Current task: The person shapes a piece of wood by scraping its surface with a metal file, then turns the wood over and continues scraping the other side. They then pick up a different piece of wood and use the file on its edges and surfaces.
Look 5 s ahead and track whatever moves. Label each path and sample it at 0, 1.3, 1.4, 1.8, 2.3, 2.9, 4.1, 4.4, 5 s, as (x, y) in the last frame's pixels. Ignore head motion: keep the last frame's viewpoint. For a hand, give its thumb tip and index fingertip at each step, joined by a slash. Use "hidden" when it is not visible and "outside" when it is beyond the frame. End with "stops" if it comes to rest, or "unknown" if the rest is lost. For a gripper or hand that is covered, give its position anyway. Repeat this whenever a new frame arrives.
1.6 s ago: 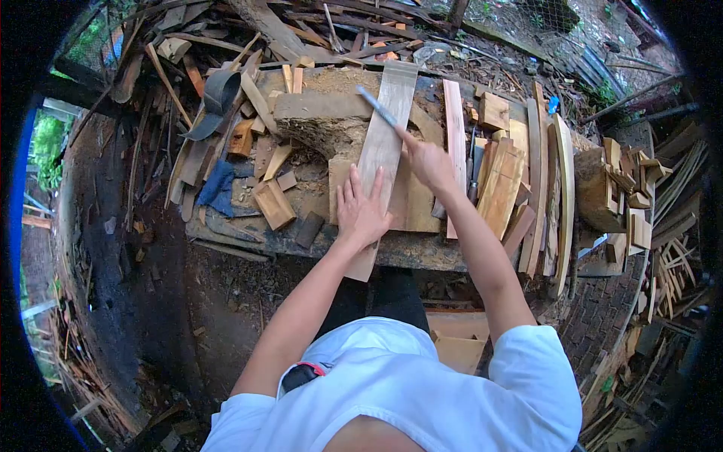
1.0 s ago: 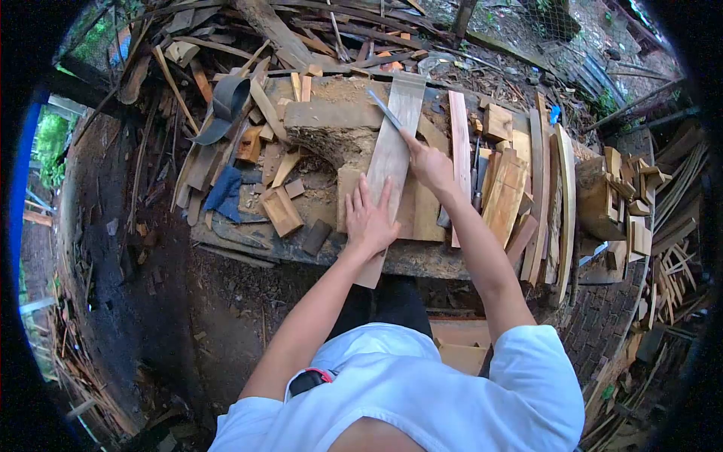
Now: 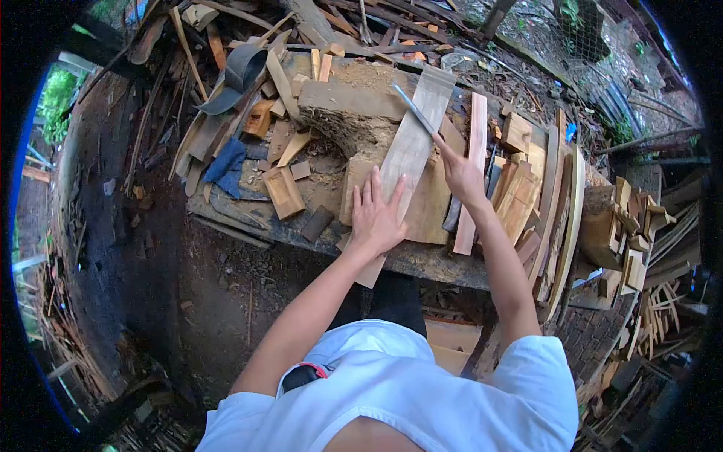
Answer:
metal file: (416, 111) (415, 129) (407, 145) (408, 142) (418, 132) (426, 106) (418, 109) (422, 106) (419, 120)
right hand: (444, 155)/(435, 134) (432, 185)/(428, 157) (428, 200)/(424, 171) (429, 200)/(425, 170) (435, 187)/(433, 162) (444, 159)/(439, 135) (441, 157)/(435, 135) (440, 157)/(435, 134) (438, 173)/(433, 145)

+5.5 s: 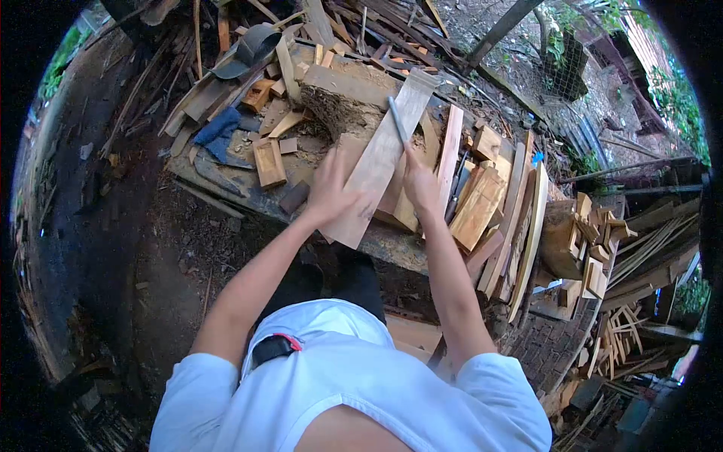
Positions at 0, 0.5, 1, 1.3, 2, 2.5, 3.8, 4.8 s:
metal file: (399, 122) (383, 140) (379, 146) (388, 134) (382, 145) (386, 141) (391, 139) (379, 173)
left hand: (362, 193)/(337, 149) (351, 224)/(351, 217) (350, 221)/(350, 216) (352, 221)/(351, 216) (359, 212)/(359, 207) (358, 212)/(355, 205) (357, 211)/(355, 208) (347, 202)/(352, 199)
right hand: (409, 164)/(409, 139) (398, 190)/(398, 162) (394, 198)/(392, 172) (397, 185)/(398, 160) (393, 203)/(395, 175) (395, 190)/(397, 167) (398, 193)/(402, 167) (383, 232)/(388, 205)

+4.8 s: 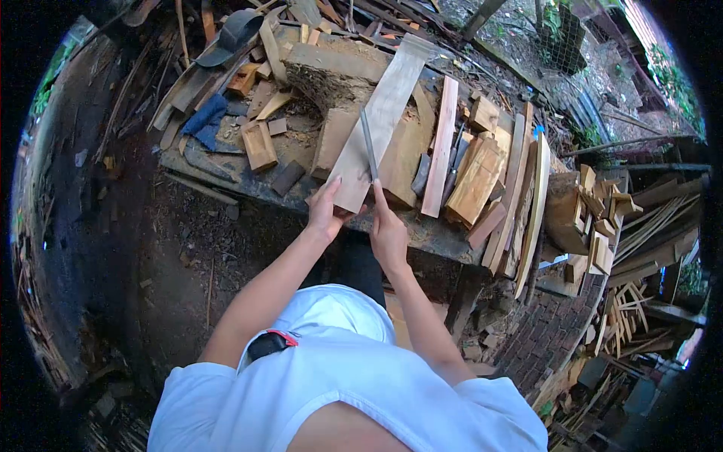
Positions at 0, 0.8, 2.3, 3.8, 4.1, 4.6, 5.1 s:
metal file: (369, 146) (380, 127) (384, 111) (375, 122) (366, 141) (347, 160) (360, 152)
right hand: (377, 207)/(380, 178) (382, 189)/(388, 161) (385, 163)/(391, 138) (385, 183)/(386, 154) (375, 204)/(378, 173) (363, 229)/(362, 198) (367, 217)/(371, 187)

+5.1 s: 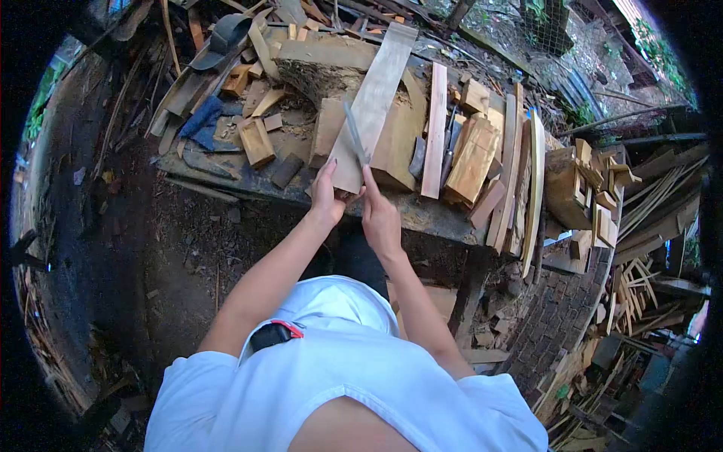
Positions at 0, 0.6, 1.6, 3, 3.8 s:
metal file: (355, 133) (343, 158) (358, 132) (367, 114) (365, 120)
right hand: (367, 197)/(368, 167) (364, 225)/(362, 193) (367, 196)/(369, 165) (374, 173)/(377, 147) (373, 179)/(377, 150)

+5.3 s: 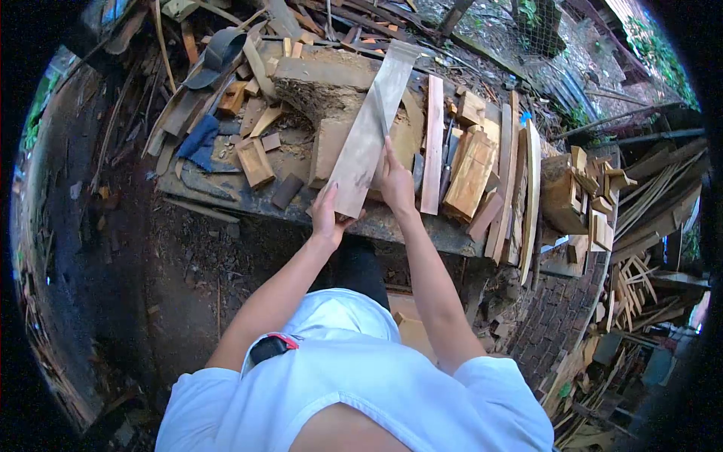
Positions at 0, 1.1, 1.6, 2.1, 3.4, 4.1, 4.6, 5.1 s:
metal file: (381, 112) (354, 152) (349, 153) (351, 142) (362, 136) (365, 129) (348, 150) (332, 170)
left hand: (334, 184)/(340, 179) (319, 183)/(344, 179) stops
right hand: (386, 164)/(389, 140) (378, 206)/(374, 180) (376, 205)/(370, 181) (375, 188)/(370, 164) (375, 194)/(376, 165) (381, 183)/(379, 157) (370, 210)/(368, 176) (367, 228)/(358, 199)

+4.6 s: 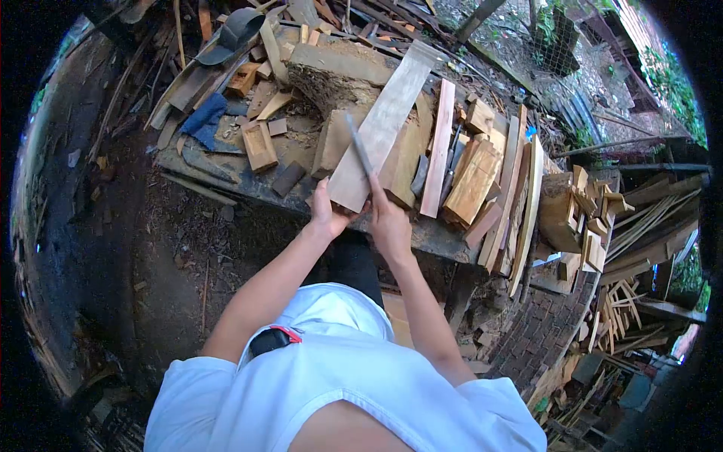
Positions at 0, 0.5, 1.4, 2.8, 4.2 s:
metal file: (358, 144) (340, 161) (358, 143) (370, 135) (375, 123)
right hand: (373, 206)/(375, 172) (368, 224)/(362, 194) (374, 203)/(375, 172) (381, 191)/(384, 163) (387, 175)/(388, 153)

